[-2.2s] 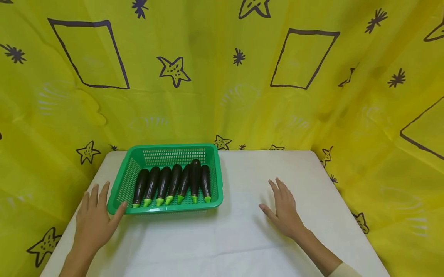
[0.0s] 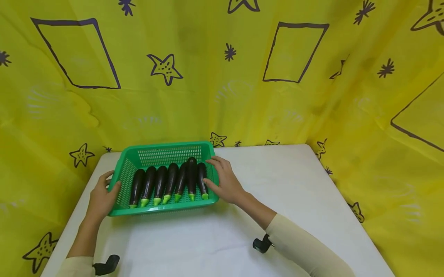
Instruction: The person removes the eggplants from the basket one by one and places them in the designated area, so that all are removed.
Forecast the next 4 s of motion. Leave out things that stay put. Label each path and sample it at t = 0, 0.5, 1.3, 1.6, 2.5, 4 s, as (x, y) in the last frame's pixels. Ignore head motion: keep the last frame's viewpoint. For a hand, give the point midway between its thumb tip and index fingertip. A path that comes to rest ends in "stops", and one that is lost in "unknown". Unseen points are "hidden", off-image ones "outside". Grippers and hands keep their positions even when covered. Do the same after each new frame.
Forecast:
left hand: (117, 176) (118, 169) stops
right hand: (209, 171) (198, 162) (191, 158) (192, 160) (189, 164) (190, 165)

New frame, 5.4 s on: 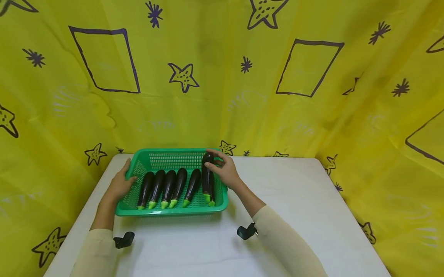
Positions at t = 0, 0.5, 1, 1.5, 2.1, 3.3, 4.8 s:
dark purple eggplant with green stem: (207, 175) (220, 167) (234, 168) (237, 175) (233, 183) stops
right hand: (210, 157) (225, 149) (238, 151) (242, 160) (235, 170) (236, 167) (239, 167)

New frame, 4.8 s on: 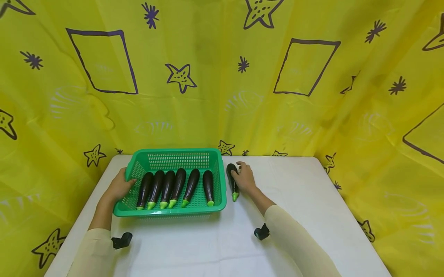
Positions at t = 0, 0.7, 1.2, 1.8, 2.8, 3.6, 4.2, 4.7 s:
right hand: (238, 167) (236, 162) (220, 157) (200, 168) (199, 179) (201, 179) (200, 177) (198, 173)

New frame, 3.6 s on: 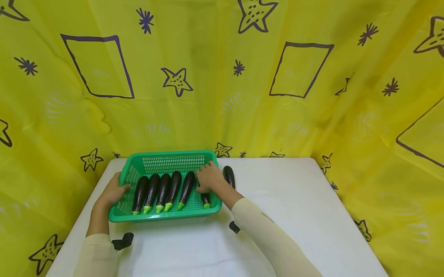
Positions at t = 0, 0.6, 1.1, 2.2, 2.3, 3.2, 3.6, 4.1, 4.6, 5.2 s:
dark purple eggplant with green stem: (205, 192) (204, 192) (203, 190) (200, 189) (200, 190) (207, 169) (218, 164) (228, 169) (237, 175) (239, 182)
right hand: (199, 181) (197, 180) (195, 176) (191, 180) (192, 179) (210, 153) (223, 149) (234, 154) (243, 160) (247, 168)

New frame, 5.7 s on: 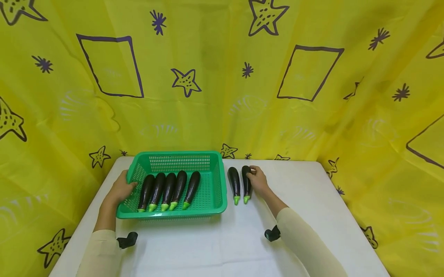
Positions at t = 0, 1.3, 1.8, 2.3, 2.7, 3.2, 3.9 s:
right hand: (252, 170) (249, 170) (249, 163) (231, 161) (221, 161) (206, 165) (197, 164)

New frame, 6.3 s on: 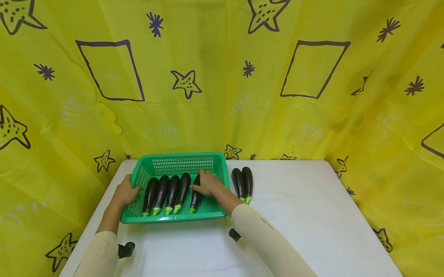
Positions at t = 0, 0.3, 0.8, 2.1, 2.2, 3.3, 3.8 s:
dark purple eggplant with green stem: (196, 193) (198, 193) (200, 194) (196, 191) (196, 189) (206, 179) (220, 181)
right hand: (197, 179) (197, 181) (198, 182) (194, 179) (194, 176) (211, 163) (226, 166)

